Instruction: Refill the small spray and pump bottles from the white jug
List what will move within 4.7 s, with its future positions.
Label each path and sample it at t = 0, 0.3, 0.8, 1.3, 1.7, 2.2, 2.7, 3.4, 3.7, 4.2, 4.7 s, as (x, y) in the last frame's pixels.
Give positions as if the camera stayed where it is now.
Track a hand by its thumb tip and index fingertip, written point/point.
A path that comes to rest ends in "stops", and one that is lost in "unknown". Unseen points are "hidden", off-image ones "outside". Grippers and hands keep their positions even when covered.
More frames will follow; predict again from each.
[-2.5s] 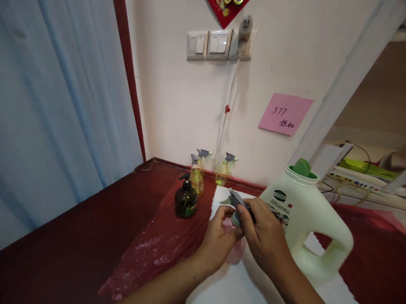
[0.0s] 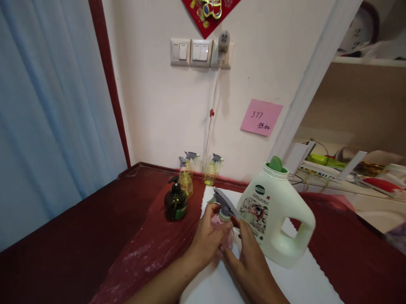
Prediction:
left hand: (231, 222)/(223, 207) (229, 219)/(228, 209) (231, 222)/(223, 208) (228, 220)/(224, 210) (228, 218)/(225, 209) (227, 216)/(230, 208) (228, 218)/(229, 208) (231, 219)/(228, 210) stops
right hand: (225, 242)/(232, 218) (222, 241)/(225, 218) (229, 239)/(231, 214) (236, 205)/(218, 193) (233, 203)/(220, 196) (234, 209)/(220, 204) (235, 211)/(221, 208) (236, 213)/(220, 208) (235, 214)/(221, 209) (234, 215)/(220, 208) (234, 215)/(219, 206)

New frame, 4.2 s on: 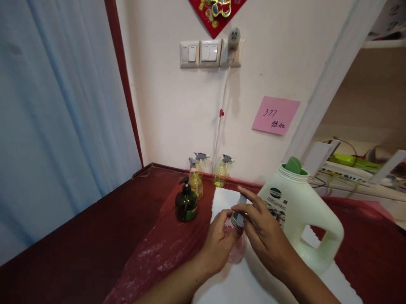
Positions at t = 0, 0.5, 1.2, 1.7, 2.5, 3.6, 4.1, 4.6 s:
pink spray bottle with grey trigger head: (236, 236) (235, 236) (235, 236) (235, 236) (235, 235) (240, 249) (315, 262) outside
left hand: (242, 225)/(241, 217) (240, 225)/(240, 214) (241, 224)/(239, 211) (243, 223)/(236, 213) (244, 224)/(238, 215) (218, 206)/(223, 205) (226, 212)/(229, 214) (229, 214)/(231, 215)
right hand: (247, 219)/(232, 210) (246, 219)/(230, 209) (245, 217)/(229, 207) (245, 218)/(228, 207) (249, 235)/(254, 204) (237, 273)/(241, 230) unknown

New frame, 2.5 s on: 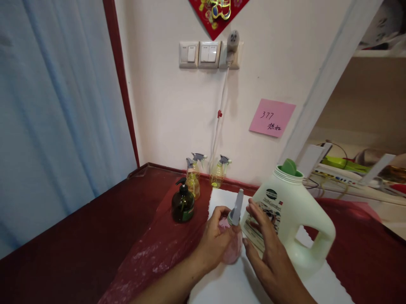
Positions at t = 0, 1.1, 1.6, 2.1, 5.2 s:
pink spray bottle with grey trigger head: (232, 236) (236, 250) (309, 262) outside (331, 216)
left hand: (241, 225)/(235, 216) (215, 207)/(220, 206) (223, 213)/(226, 215) (226, 215)/(228, 216) unknown
right hand: (246, 236)/(251, 206) (233, 275)/(238, 231) unknown

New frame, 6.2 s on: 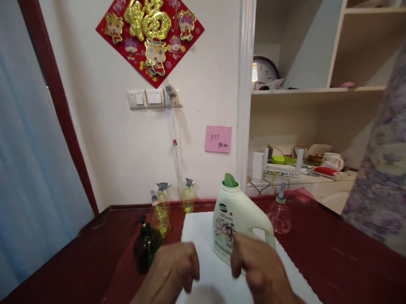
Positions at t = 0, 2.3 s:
dark green pump bottle: (148, 250) (161, 263)
black pump head: (141, 221) (148, 233)
left hand: (187, 241)/(194, 276) (173, 274)/(158, 241)
right hand: (260, 265)/(243, 270) outside/(194, 288)

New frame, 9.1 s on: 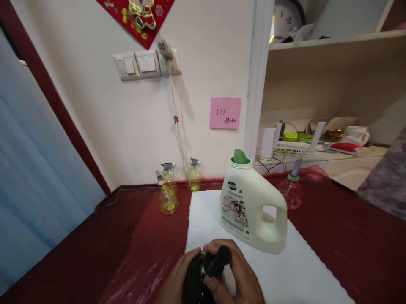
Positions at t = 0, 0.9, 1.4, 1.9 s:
dark green pump bottle: (199, 280) hidden hidden (199, 272)
black pump head: (218, 260) (350, 211) (311, 247) (306, 247)
right hand: (210, 276)/(207, 252) (352, 219)/(339, 200) (330, 246)/(303, 242) (297, 218)/(290, 201)

